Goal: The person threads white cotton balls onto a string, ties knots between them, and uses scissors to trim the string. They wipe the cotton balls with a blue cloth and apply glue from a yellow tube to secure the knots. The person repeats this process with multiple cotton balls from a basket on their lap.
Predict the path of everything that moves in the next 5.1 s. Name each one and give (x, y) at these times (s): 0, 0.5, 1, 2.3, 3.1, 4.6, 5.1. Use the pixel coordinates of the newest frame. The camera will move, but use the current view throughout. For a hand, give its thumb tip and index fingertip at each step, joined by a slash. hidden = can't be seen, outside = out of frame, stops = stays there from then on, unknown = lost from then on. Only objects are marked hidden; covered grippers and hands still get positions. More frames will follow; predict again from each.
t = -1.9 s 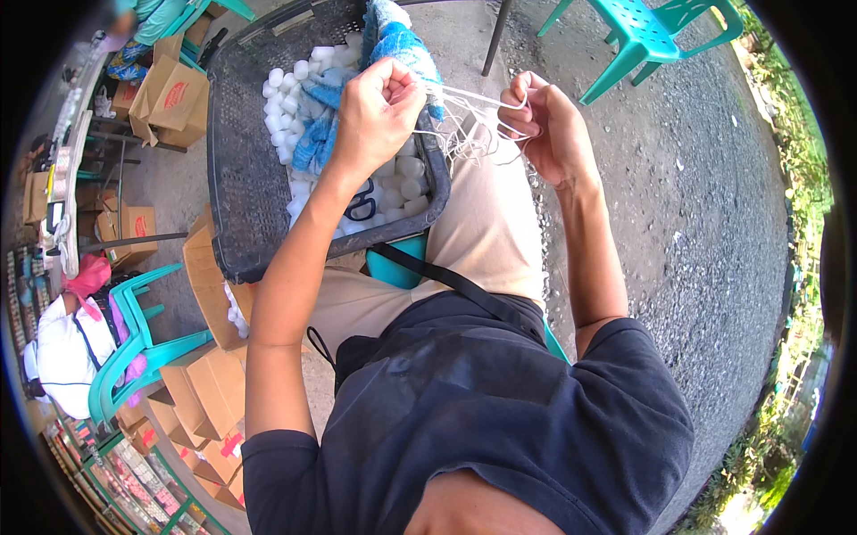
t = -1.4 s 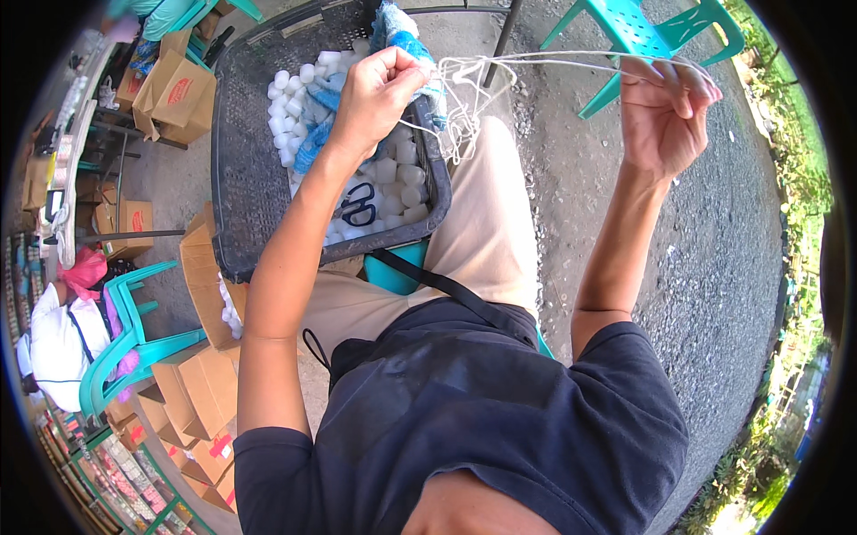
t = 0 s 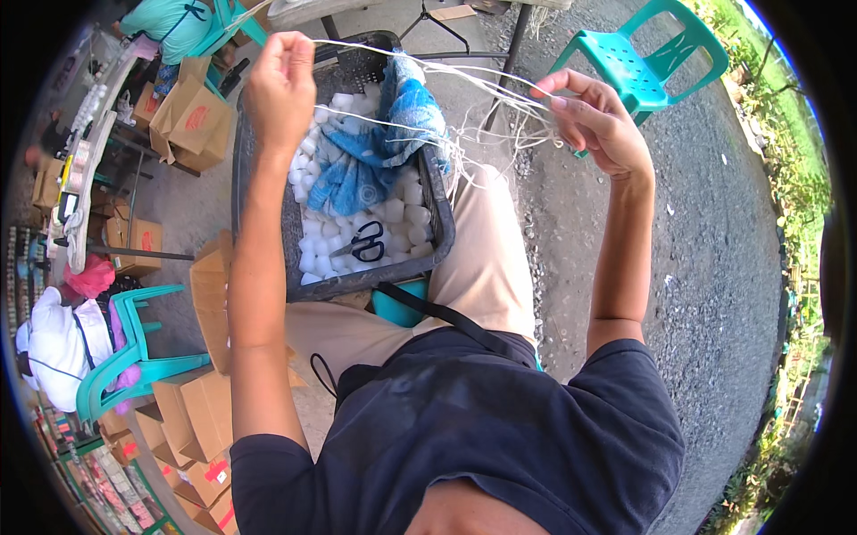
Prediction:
tangled bunch of white string: (502, 114) (503, 114) (497, 98) (348, 75) (290, 88) (329, 90) (333, 98)
left hand: (295, 39)/(296, 46) (264, 85)/(259, 83) (475, 78)/(474, 80) (274, 49)/(293, 44) (182, 101)/(189, 102) (304, 91)/(313, 81) (348, 98)/(346, 92)
right hand: (558, 99)/(546, 90) (610, 58)/(604, 60) (576, 32)/(568, 18) (409, 60)/(395, 49) (609, 121)/(610, 119) (358, 95)/(373, 98) (357, 117)/(368, 105)

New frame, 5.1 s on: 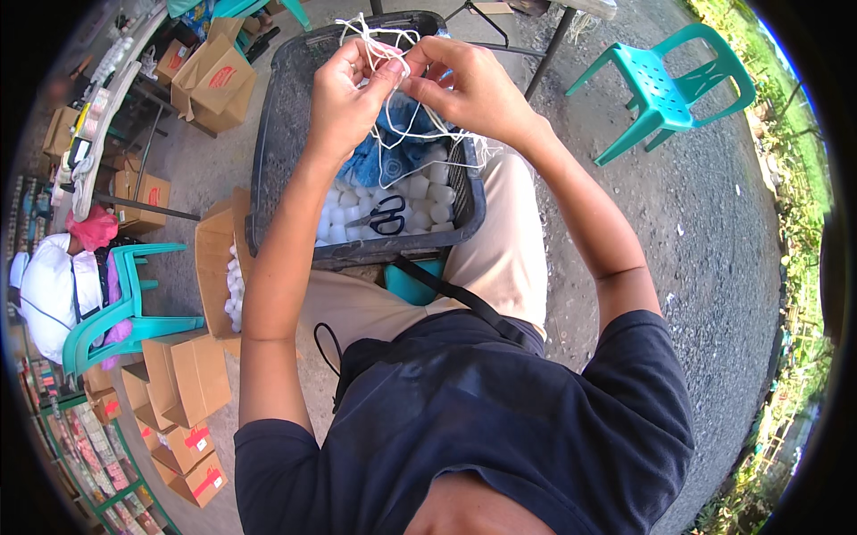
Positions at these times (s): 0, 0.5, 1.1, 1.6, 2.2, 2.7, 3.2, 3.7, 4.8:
tangled bunch of white string: (386, 60) (410, 69) (268, 90) (258, 86) (373, 55) (397, 83) (363, 106) (262, 62) (459, 86)
single white string: hidden hidden hidden hidden hidden hidden (468, 46) (591, 63) (445, 44)
left hand: (401, 62)/(399, 57) (299, 60)/(306, 52) (203, 49)/(202, 64) (252, 13)/(235, 23) outside (412, 28)/(393, 16) (340, 52)/(337, 63) (206, 30)/(197, 34) (291, 90)/(292, 102)
right hand: (408, 82)/(419, 73) (543, 7)/(546, 13) (742, 114)/(746, 128) (715, 233)/(720, 230) (427, 14)/(436, 4) (400, 41)/(408, 42) (519, 42)/(538, 47) (744, 174)/(747, 188) (618, 4)/(607, 8)

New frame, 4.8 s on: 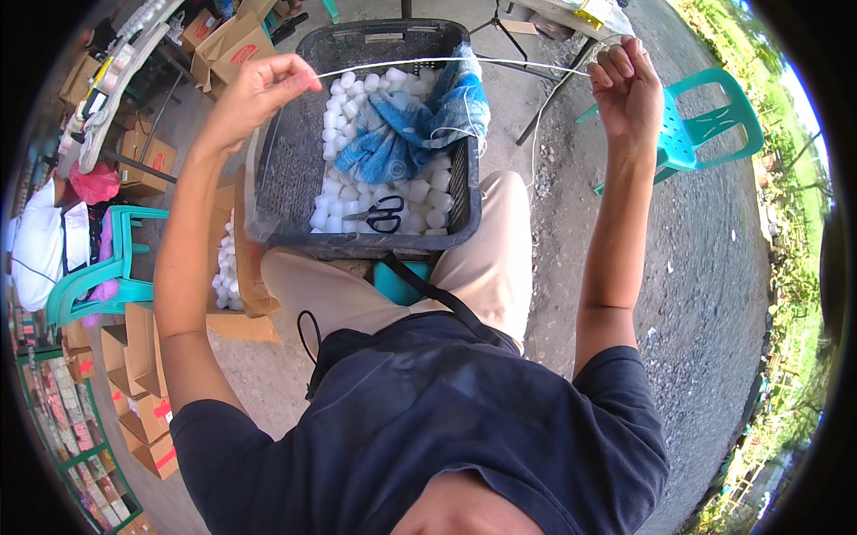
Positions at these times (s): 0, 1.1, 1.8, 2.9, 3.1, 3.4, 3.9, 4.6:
single white string: (462, 59) (359, 184) hidden hidden hidden hidden hidden hidden
blue towel: (412, 127) (385, 120) (408, 72) (380, 109) (370, 97) (380, 90) (369, 110) (384, 111)
small white cylinder: hidden hidden (415, 181) (336, 99) (310, 83) (337, 76) (344, 85) (288, 85)
left hand: (311, 82)/(309, 92) (315, 212)/(317, 212) (414, 188)/(407, 172) (309, 86)/(331, 89) (287, 82)/(315, 77) (359, 103)/(339, 68) (357, 95)/(336, 64) (300, 78)/(292, 82)
right hand: (633, 40)/(622, 42) (381, 63)/(374, 71) (405, 58)/(388, 66) (353, 78)/(342, 82) (357, 81)/(347, 68) (346, 74)/(352, 64) (354, 73)/(344, 76) (377, 89)/(382, 69)

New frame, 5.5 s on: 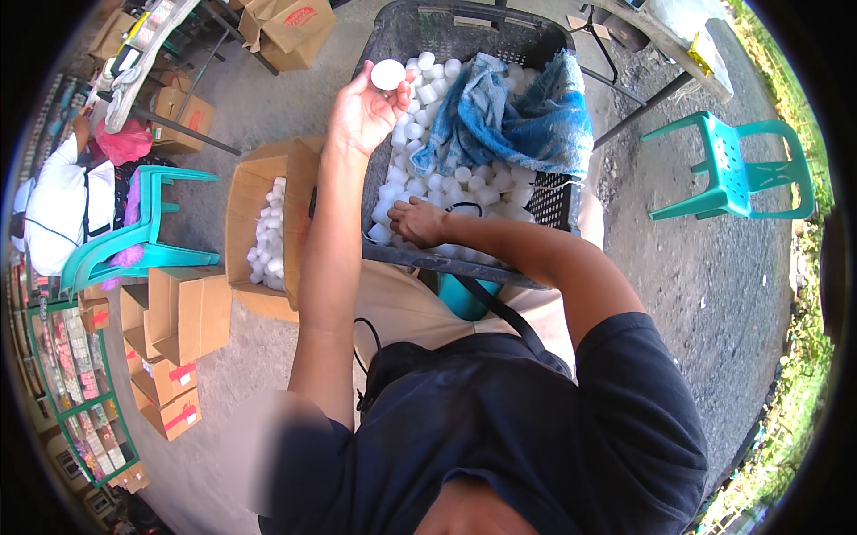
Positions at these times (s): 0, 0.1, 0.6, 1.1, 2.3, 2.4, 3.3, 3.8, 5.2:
single white string: hidden (396, 188) (398, 103) (414, 81) (424, 78) (424, 78) (416, 76) (421, 70) (417, 182)
small white cylinder: (387, 75) (369, 84) (369, 107) (382, 109) (392, 83) (392, 83) (390, 79) (393, 75) (410, 114)
left hand: (359, 63)/(392, 62) (345, 65)/(376, 64) (374, 65)/(391, 69) (389, 67)/(401, 70) (366, 65)/(393, 62) (366, 65)/(393, 62) (374, 63)/(384, 55) (388, 66)/(389, 61) (421, 86)/(418, 89)
right hand: (404, 235)/(398, 226) (398, 190)/(395, 182) (420, 111)/(426, 109) (421, 91)/(423, 85) (422, 81)/(430, 81) (422, 81)/(430, 80) (418, 83)/(425, 78) (419, 92)/(426, 88) (435, 87)/(434, 78)

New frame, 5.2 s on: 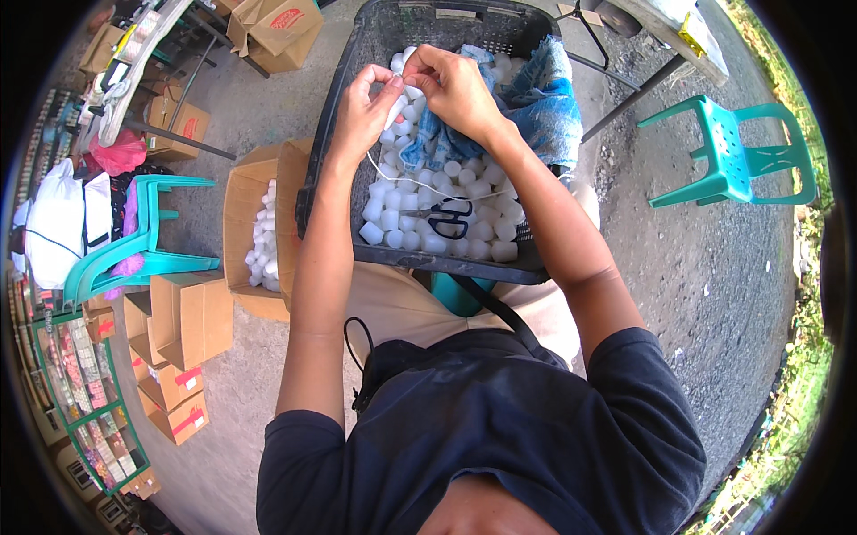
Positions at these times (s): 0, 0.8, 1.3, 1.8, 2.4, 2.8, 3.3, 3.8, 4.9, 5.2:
single white string: (402, 178) (408, 165) (411, 164) (407, 170) (423, 152) (406, 91) (426, 163) (447, 215) (443, 212) (414, 163)
small white cylinder: (392, 110) (388, 102) (390, 96) (389, 102) (356, 79) (339, 65) (390, 60) (414, 132) (399, 166) (303, 127)
dark blue-handled scissors: (443, 217) (443, 217) (443, 217) (443, 217) (443, 217) (443, 217) (438, 222) (504, 91) (470, 142) (438, 218)
left hand: (402, 80)/(400, 84) (392, 71)/(388, 72) (398, 72)/(392, 66) (389, 69)/(392, 66) (339, 61)/(353, 48) (327, 56)/(349, 47) (394, 62)/(395, 50) (423, 141)/(421, 124) (398, 173)/(404, 153) (305, 130)/(316, 103)
right hand: (416, 80)/(414, 72) (401, 75)/(400, 72) (403, 73)/(397, 76) (404, 73)/(411, 75) (388, 87)/(397, 90) (422, 89)/(424, 85) (444, 215)/(437, 205) (474, 104)/(489, 36) (449, 156)/(453, 112) (423, 208)/(408, 199)

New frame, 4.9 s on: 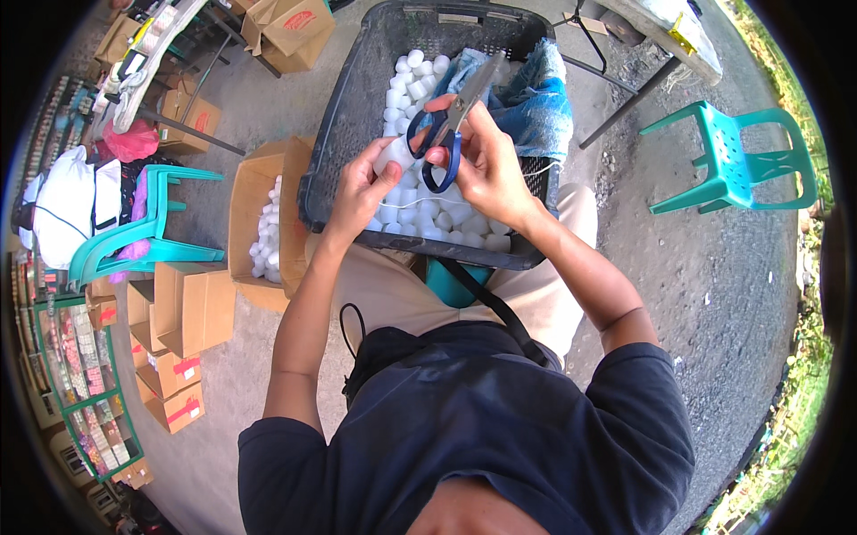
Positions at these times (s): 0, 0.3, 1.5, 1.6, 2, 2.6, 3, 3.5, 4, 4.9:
single white string: (435, 201) (409, 154) hidden hidden hidden hidden hidden hidden hidden hidden
blue towel: (516, 104) (516, 104) (496, 112) (485, 111) (481, 96) (465, 106) (459, 105) (465, 99) (481, 98) (486, 102)
small white cylinder: (395, 156) (308, 118) hidden hidden hidden hidden hidden hidden hidden hidden
small white cylinder: hidden hidden hidden hidden hidden (411, 83) (403, 72) (395, 48) (448, 46) (353, 51)
dark blue-handled scissors: (449, 123) (421, 193) (445, 229) stops
left hand: (393, 161)/(401, 145) (309, 120)/(322, 98) (260, 164)/(255, 159) (323, 123)/(323, 119) (443, 177)/(455, 164) (402, 71)/(418, 82) (388, 59)/(412, 64) (383, 50)/(406, 51) (431, 61)/(429, 35) (341, 41)/(347, 36)
right hand: (438, 143)/(441, 103) (411, 190)/(401, 185) (459, 103)/(465, 95) (458, 72)/(457, 70) (472, 64)/(473, 59) (428, 63)/(415, 69) (430, 79)/(418, 65) (440, 68)/(432, 52) (464, 45)/(439, 50) (470, 58)/(459, 29)

